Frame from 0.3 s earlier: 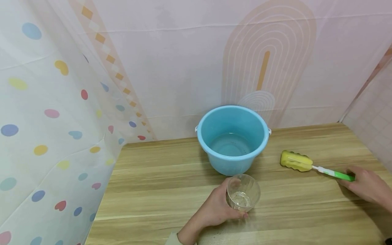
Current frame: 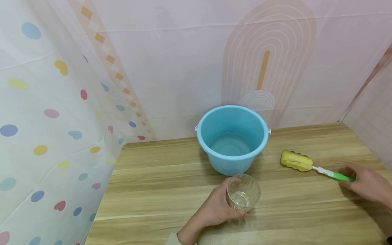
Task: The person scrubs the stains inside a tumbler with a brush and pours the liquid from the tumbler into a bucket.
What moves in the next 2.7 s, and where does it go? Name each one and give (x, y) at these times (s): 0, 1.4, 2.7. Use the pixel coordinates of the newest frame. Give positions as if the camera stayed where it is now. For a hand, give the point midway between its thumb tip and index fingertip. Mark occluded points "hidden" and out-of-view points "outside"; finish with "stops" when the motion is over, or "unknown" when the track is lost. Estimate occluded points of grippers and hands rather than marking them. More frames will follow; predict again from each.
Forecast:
right hand: (330, 175) (310, 150) (274, 140)

